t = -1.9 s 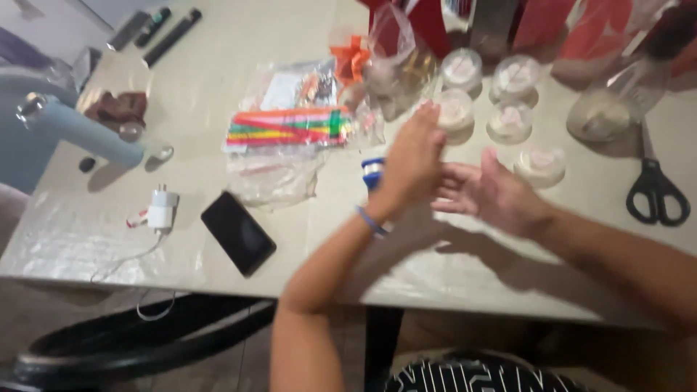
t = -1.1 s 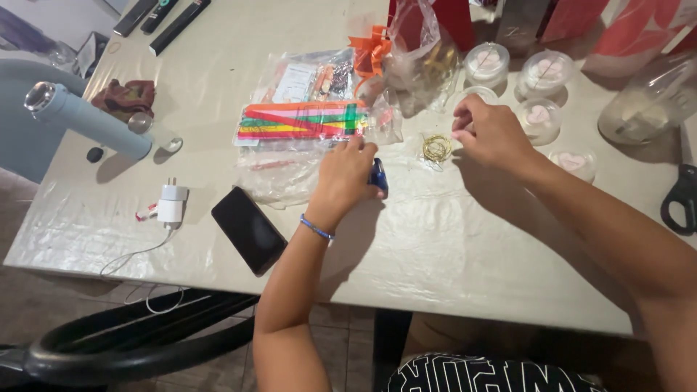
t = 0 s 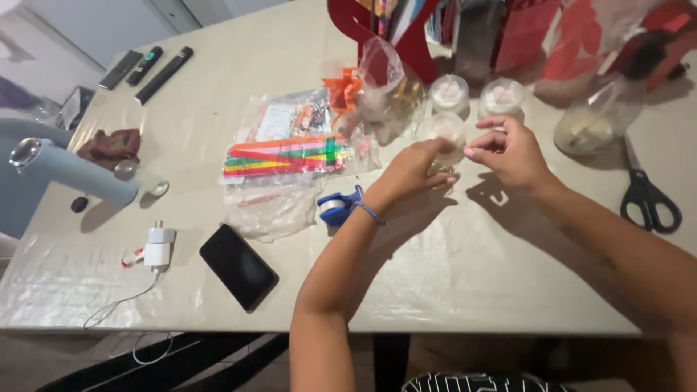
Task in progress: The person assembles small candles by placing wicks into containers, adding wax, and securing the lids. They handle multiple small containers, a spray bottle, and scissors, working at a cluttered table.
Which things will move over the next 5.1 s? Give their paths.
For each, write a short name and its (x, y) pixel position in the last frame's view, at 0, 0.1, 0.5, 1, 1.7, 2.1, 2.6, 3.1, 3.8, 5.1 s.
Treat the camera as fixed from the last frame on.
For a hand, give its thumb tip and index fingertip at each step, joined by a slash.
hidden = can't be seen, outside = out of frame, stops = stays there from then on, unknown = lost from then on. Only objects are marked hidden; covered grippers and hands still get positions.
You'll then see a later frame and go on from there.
coil of gold string: (443, 167) (451, 167) hidden hidden hidden hidden (493, 187) hidden hidden hidden
small candle container with heart lid: (535, 183) (535, 183) (535, 183) (535, 183) (535, 183) (535, 183) (511, 163) (510, 168) (509, 185) (513, 192)
left hand: (452, 179)/(454, 157) (467, 177)/(468, 160) (450, 178)/(452, 178) (465, 197)/(464, 199) (485, 202)/(486, 206) (488, 205)/(484, 205) (484, 210)/(477, 208) (486, 210)/(475, 210) (463, 206)/(462, 205) (494, 197)/(495, 192)
right hand: (468, 154)/(478, 125) (473, 156)/(484, 128) (529, 154)/(543, 135) (548, 193)/(554, 169) (548, 203)/(560, 162) (535, 202)/(509, 145) (514, 180)/(507, 132) (505, 183)/(510, 134) (494, 208)/(502, 158) (534, 186)/(526, 165)

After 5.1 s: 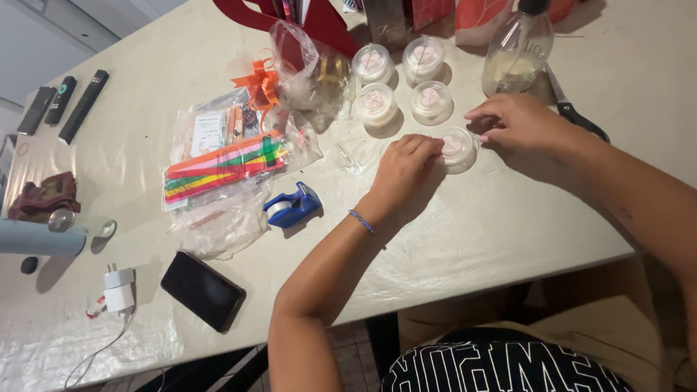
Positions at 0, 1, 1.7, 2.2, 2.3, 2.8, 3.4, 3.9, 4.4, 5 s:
left hand: (439, 162)/(438, 157) (428, 157)/(434, 149) (433, 164)/(437, 152) (435, 159)/(436, 155) (436, 159)/(436, 155) (442, 164)/(438, 162) (440, 143)/(428, 144) (456, 132)/(448, 126) (371, 169)/(366, 171) (405, 165)/(409, 141)
right hand: (481, 139)/(469, 119) (477, 136)/(470, 132) (475, 143)/(472, 143) (474, 143)/(472, 137) (474, 142)/(473, 136) (479, 133)/(479, 128) (462, 147)/(460, 143) (463, 144)/(463, 137) (462, 146)/(460, 143) (459, 146)/(458, 141)

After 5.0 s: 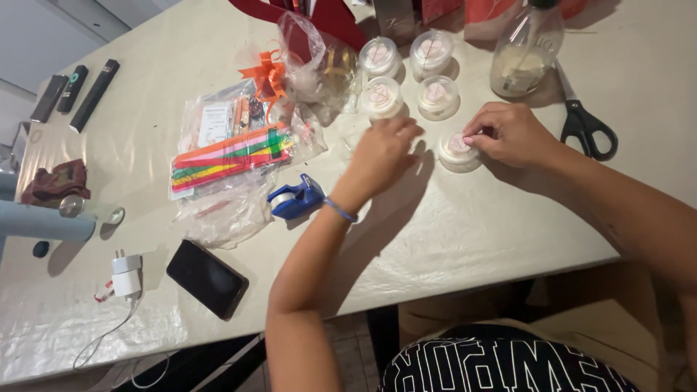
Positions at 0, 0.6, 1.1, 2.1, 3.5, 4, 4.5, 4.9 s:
black-handled scissors: (577, 115) (577, 115) (577, 115) (577, 115) (602, 128) (506, 271) (444, 232) (443, 233)
left hand: (411, 159)/(416, 135) (426, 162)/(423, 159) (424, 162)/(420, 157) (459, 130)/(457, 124) (414, 172)/(422, 171) (416, 181)/(413, 173) (416, 187)/(418, 177) (415, 188)/(415, 178)
right hand: (467, 141)/(466, 136) (473, 130)/(473, 128) (471, 123)/(479, 122) (468, 137)/(467, 133) (618, 155)/(642, 151) (539, 288)/(519, 327) (453, 223)/(459, 277) (450, 229)/(462, 279)

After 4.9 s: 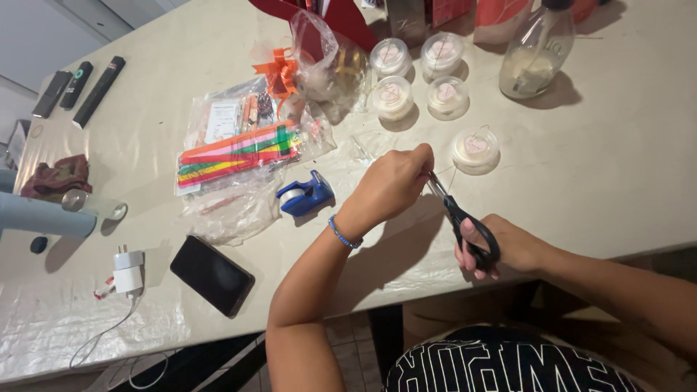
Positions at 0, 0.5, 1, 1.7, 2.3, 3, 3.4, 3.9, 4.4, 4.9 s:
black-handled scissors: (457, 215) (459, 215) (563, 126) (593, 120) stops
short piece of gold string: hidden hidden hidden (456, 165) (473, 180) (457, 168) (443, 155) (466, 139) stops
left hand: (423, 179)/(424, 169) (422, 179)/(424, 170) (403, 158)/(399, 140) (451, 167)/(446, 165) (468, 174)/(464, 170) (449, 166)/(445, 166) (432, 152)/(427, 152) (460, 144)/(453, 142) (465, 145)/(461, 141) (461, 143)/(463, 139)
right hand: (458, 219)/(469, 269) (459, 220)/(474, 266) (567, 150)/(603, 164) (484, 126)/(479, 120) (482, 130)/(479, 126) (484, 130)/(487, 127) (482, 130)/(486, 129) (477, 134)/(479, 131) (471, 142)/(470, 136) (471, 144)/(469, 138)

